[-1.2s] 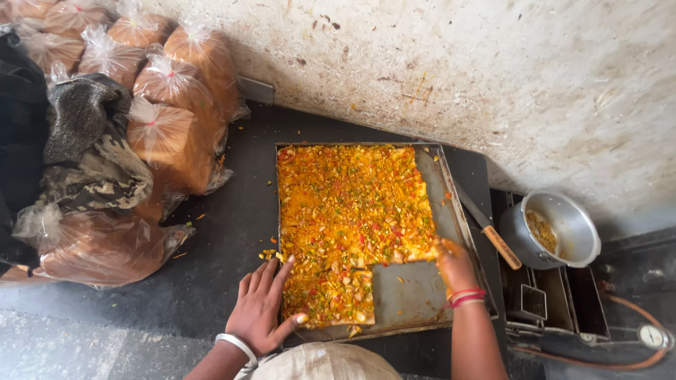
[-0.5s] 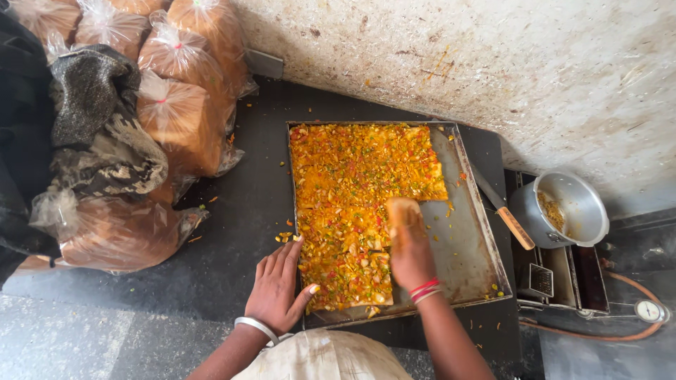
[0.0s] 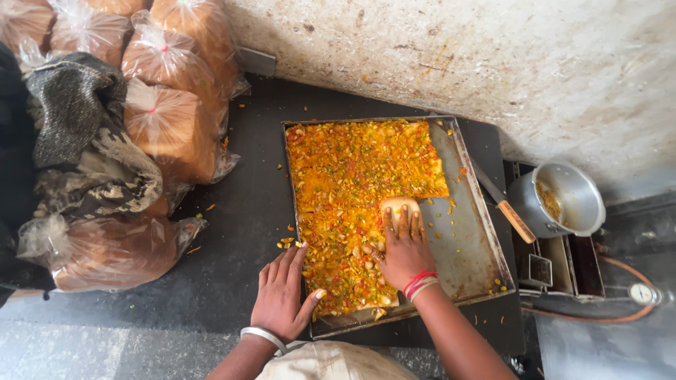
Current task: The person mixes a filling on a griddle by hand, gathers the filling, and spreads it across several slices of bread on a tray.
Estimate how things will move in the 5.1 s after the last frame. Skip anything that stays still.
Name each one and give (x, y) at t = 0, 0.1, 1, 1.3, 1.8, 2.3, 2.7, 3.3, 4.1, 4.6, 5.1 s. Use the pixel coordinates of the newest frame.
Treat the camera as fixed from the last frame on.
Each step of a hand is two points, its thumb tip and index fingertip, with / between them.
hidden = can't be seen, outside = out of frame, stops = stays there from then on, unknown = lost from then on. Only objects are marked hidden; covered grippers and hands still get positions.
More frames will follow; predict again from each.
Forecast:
bread slice with browned face: (400, 216) (399, 218) (404, 230) (436, 237) (455, 252) stops
white bread slice with topping: (428, 178) (428, 178) (428, 178) (428, 178) (428, 178) (424, 170) (394, 176) (391, 177) (395, 177) (477, 220) (468, 234)
bread slice covered in orange filling: (391, 178) (391, 178) (391, 178) (391, 178) (391, 178) (391, 178) hidden hidden hidden (457, 226) (450, 240)
left hand: (323, 291)/(300, 245) (321, 291)/(299, 244) (318, 290)/(292, 245) (318, 288)/(291, 244) (321, 288)/(290, 245) stops
right hand: (370, 246)/(391, 209) (370, 248)/(391, 210) (399, 221)/(411, 207) (433, 232)/(447, 212) (440, 186)/(449, 172) (433, 167)/(427, 158) (363, 192)/(384, 167) (396, 167)/(403, 169) (396, 170)/(396, 163) (478, 213)/(470, 202) (468, 230)/(480, 216)

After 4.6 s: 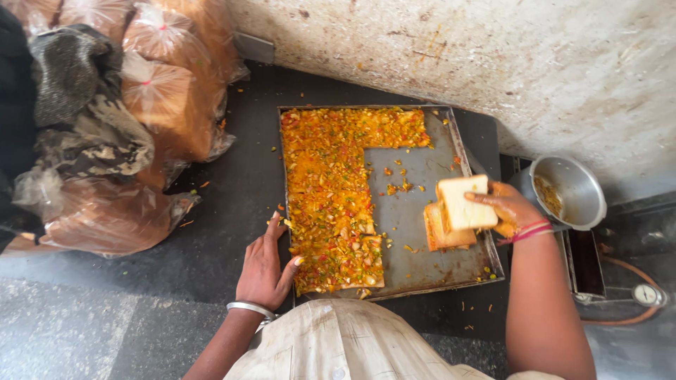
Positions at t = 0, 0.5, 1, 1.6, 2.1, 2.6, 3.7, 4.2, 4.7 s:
white bread slice with topping: (466, 203) (458, 218) (453, 229) hidden hidden hidden hidden hidden hidden
bread slice covered in orange filling: (446, 209) (440, 224) (436, 233) hidden hidden hidden hidden hidden hidden
left hand: (300, 258)/(272, 215) (299, 258)/(272, 215) (274, 271)/(243, 239) outside outside outside outside outside outside
right hand: (467, 196)/(461, 187) (458, 215)/(473, 202) (318, 249)/(315, 237) (173, 365)/(165, 350) outside outside outside outside outside

